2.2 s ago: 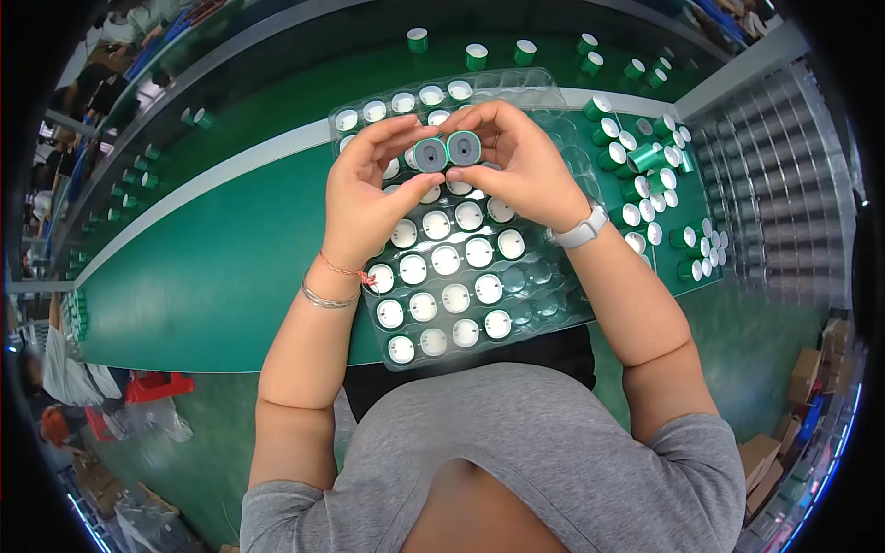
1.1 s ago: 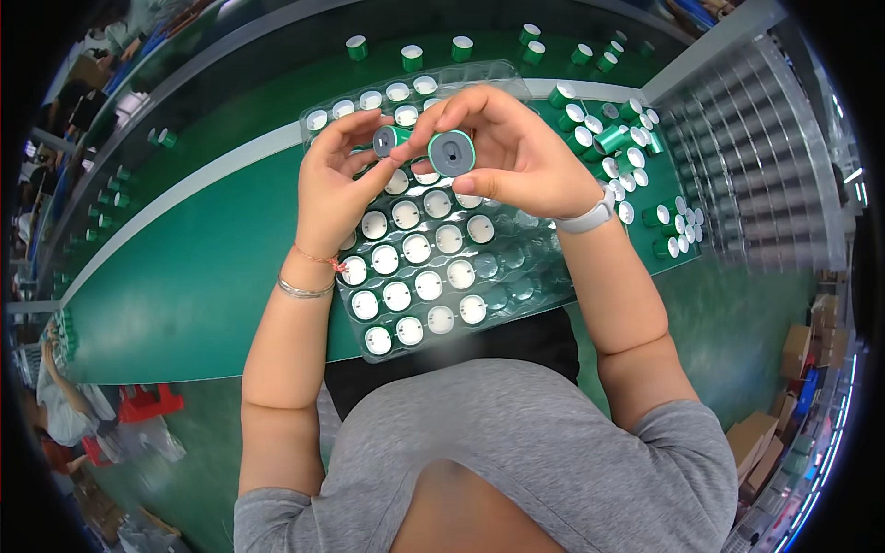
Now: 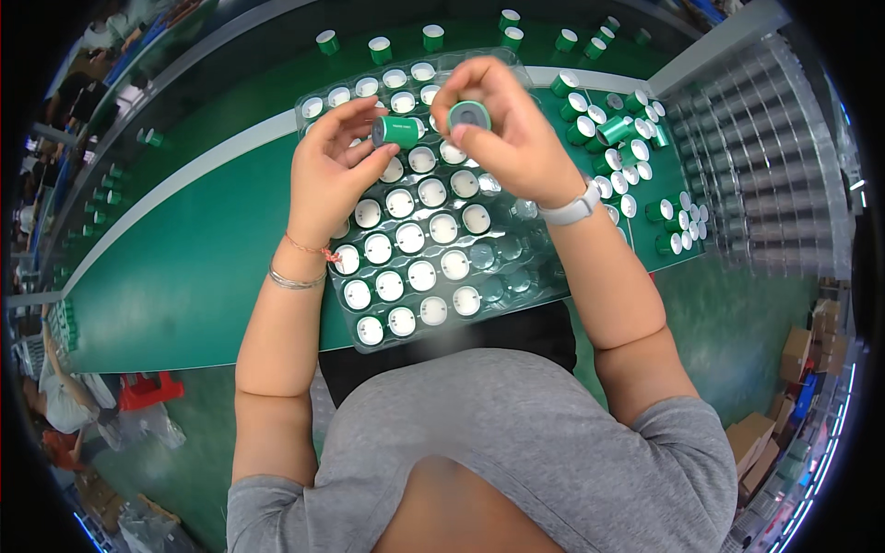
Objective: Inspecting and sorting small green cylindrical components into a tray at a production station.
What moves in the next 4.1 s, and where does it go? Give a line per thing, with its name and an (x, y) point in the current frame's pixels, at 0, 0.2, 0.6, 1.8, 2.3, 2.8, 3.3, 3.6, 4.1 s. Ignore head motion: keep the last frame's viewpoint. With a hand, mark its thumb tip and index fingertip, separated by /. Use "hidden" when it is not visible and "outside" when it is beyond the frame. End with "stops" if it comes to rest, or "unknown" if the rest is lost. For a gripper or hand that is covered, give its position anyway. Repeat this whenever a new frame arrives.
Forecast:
green cylinder with white and gray ends: (398, 131) (414, 149) (488, 248) stops
green cylinder with white and gray ends: (469, 120) (490, 91) (520, 86) (462, 102) (437, 133) (414, 160) (426, 154) (430, 154) (426, 148)
left hand: (393, 146)/(379, 101) (407, 164)/(406, 136) (486, 278)/(502, 214) (415, 213)/(399, 155) (363, 164)/(358, 138) (402, 187)/(391, 149) (396, 185)/(406, 152) (388, 186)/(412, 149) (383, 182)/(410, 146)
right hand: (454, 128)/(449, 85) (464, 85)/(475, 54) (488, 78)/(497, 55) (450, 110)/(454, 61) (426, 165)/(418, 75) (409, 191)/(383, 98) (416, 172)/(398, 106) (421, 167)/(409, 108) (419, 162)/(408, 106)

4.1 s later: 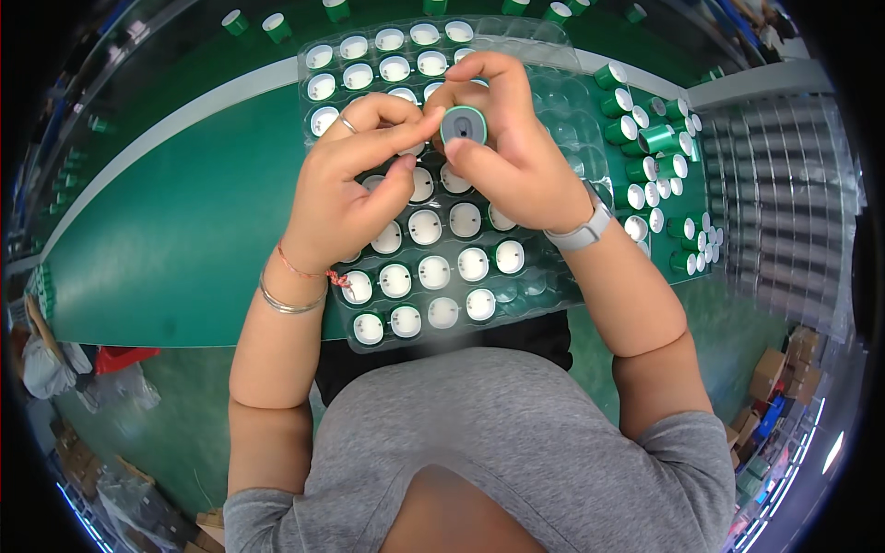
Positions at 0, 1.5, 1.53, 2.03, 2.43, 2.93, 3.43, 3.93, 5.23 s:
green cylinder with white and gray ends: (463, 129) (437, 139) (436, 140) (423, 126) (424, 130) (422, 133) (428, 132) (423, 120) (418, 132)
left hand: (401, 163)/(444, 124) (422, 166)/(423, 122) (420, 163)/(421, 121) (409, 152)/(405, 112) (410, 154)/(403, 120) (413, 156)/(403, 125) (417, 159)/(406, 125) (407, 145)/(403, 106) (399, 129)/(405, 165)
right hand: (451, 145)/(447, 73) (442, 172)/(406, 59) (441, 172)/(406, 60) (423, 147)/(394, 82) (419, 135)/(390, 99) (415, 130)/(388, 100) (434, 121)/(390, 96) (422, 149)/(402, 62) (419, 154)/(395, 107)

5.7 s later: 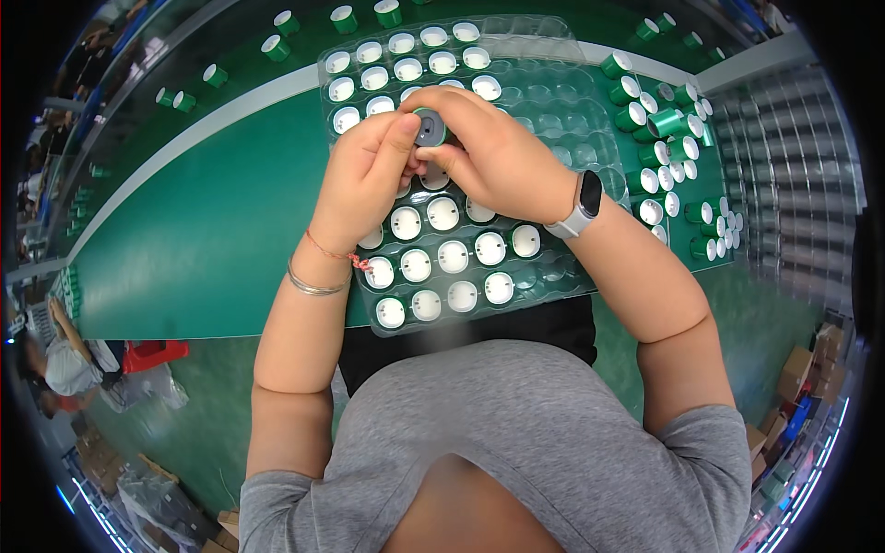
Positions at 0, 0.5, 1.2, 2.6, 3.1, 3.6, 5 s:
green cylinder with white and gray ends: (427, 129) (442, 116) (466, 133) (436, 123) (440, 125) (442, 129) (431, 107)
left hand: (410, 117)/(422, 153) (413, 142)/(419, 145) (399, 124)/(405, 106) (436, 150)/(436, 104) (432, 147)/(437, 103) unknown
right hand: (431, 154)/(409, 109) (435, 147)/(408, 101) (452, 147)/(450, 143) (453, 113)/(419, 85) (439, 134)/(415, 105) (440, 140)/(414, 112) (445, 115)/(417, 87)

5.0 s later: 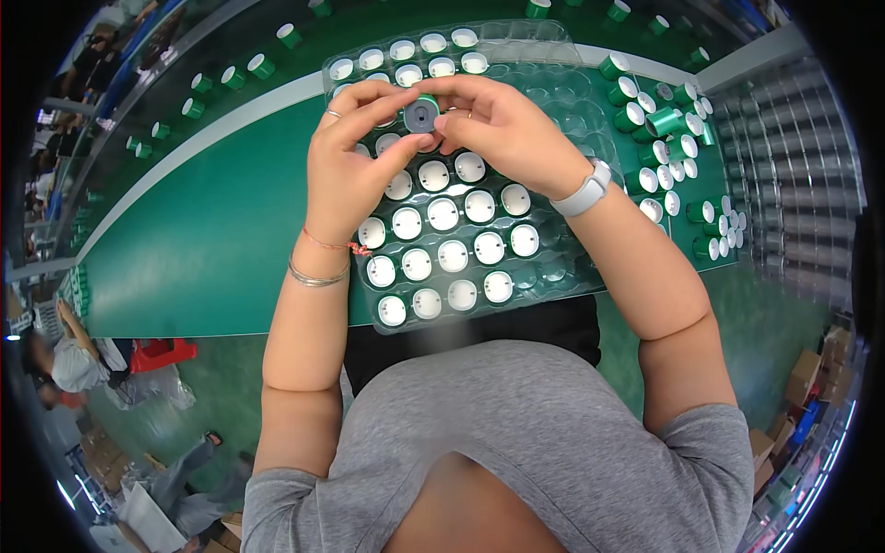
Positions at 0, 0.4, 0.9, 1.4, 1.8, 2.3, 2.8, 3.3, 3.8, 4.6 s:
green cylinder with white and gray ends: (422, 113) (423, 118) (424, 110) (428, 111) (434, 110) (491, 94) (537, 281) stops
green cylinder with white and gray ends: (618, 11) (618, 11) (618, 11) (618, 11) (618, 11) (618, 11) (618, 11) (618, 11) (618, 11) outside
left hand: (422, 137)/(415, 91) (419, 124)/(420, 96) (414, 125)/(422, 93) (426, 134)/(423, 94) (431, 133)/(427, 93) (426, 138)/(403, 69) (422, 133)/(419, 83) (418, 138)/(421, 101) (389, 120)/(391, 100) (394, 119)/(396, 102)
right hand: (439, 121)/(412, 94) (439, 123)/(410, 99) (442, 118)/(413, 91) (447, 123)/(418, 84) (452, 125)/(421, 86) (494, 122)/(478, 77) (531, 306)/(534, 267) (592, 115)/(592, 78) (576, 28)/outside (560, 16)/outside

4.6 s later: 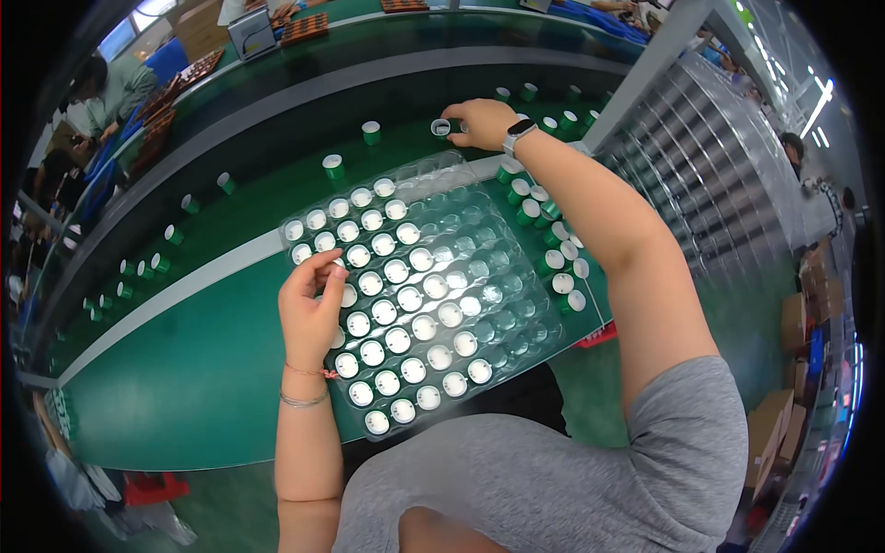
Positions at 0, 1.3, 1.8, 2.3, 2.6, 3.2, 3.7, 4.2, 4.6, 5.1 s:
green cylinder with white and gray ends: hidden hidden (671, 307) (491, 286) (338, 261) (340, 253) (326, 266) (352, 252) (376, 269) (393, 276)
green cylinder with white and gray ends: (444, 129) (656, 279) stops
green cylinder with white and gray ends: hidden hidden hidden hidden hidden hidden (468, 118) (447, 103) (430, 256) (430, 269)
left hand: (342, 270)/(341, 254) (326, 259)/(325, 243) (325, 256)/(323, 241) (350, 283)/(340, 254) (374, 304)/(338, 261) (364, 269)/(348, 239) (370, 265)/(353, 231) (368, 269)/(349, 237) (382, 290)/(369, 253) (389, 298)/(385, 257)
right hand: (454, 138)/(447, 117) (644, 289)/(655, 280) (653, 295)/(665, 284) (498, 294)/(489, 277) (358, 301)/(332, 284) (444, 129)/(441, 107) (475, 132)/(466, 110) (442, 118)/(443, 98) (435, 275)/(422, 245) (434, 289)/(421, 250)

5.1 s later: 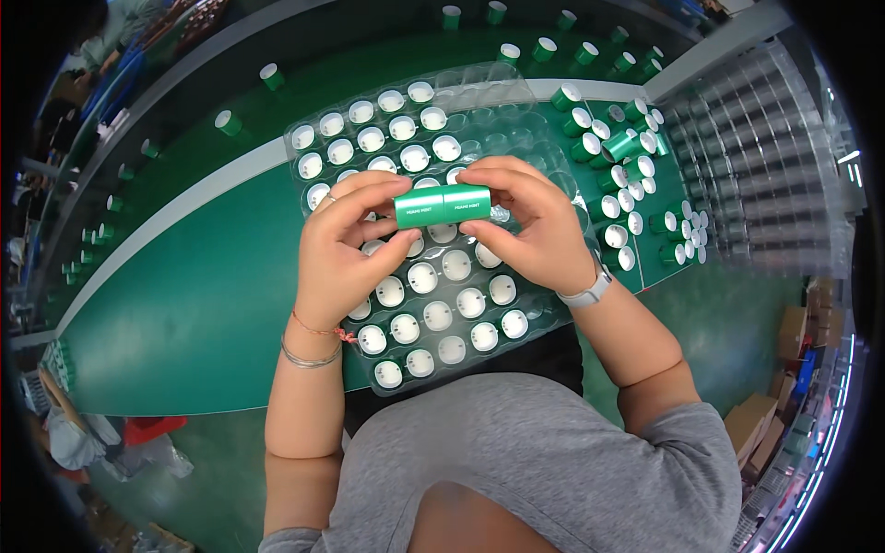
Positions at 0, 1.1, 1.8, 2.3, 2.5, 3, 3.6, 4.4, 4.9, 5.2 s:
green cylinder with white and gray ends: (419, 207) (418, 193) (434, 200) (422, 193) (422, 192) (423, 192) (397, 188) (432, 202) stops
green cylinder with white and gray ends: (467, 203) (474, 195) (480, 232) (492, 195) (475, 188) (473, 187) (473, 186) (467, 198) stops
left hand: (412, 235)/(411, 183) (414, 213)/(398, 164) (422, 227)/(417, 180) (415, 224)/(406, 172) (413, 223)/(404, 170) (414, 219)/(404, 167) (405, 196)/(399, 154) (439, 229)/(436, 174) stops
right hand: (469, 228)/(458, 178) (480, 199)/(470, 174) (472, 242)/(436, 190) (490, 210)/(481, 149) (481, 208)/(476, 159) (478, 208)/(468, 165) (463, 216)/(447, 162) (463, 226)/(446, 173) stops

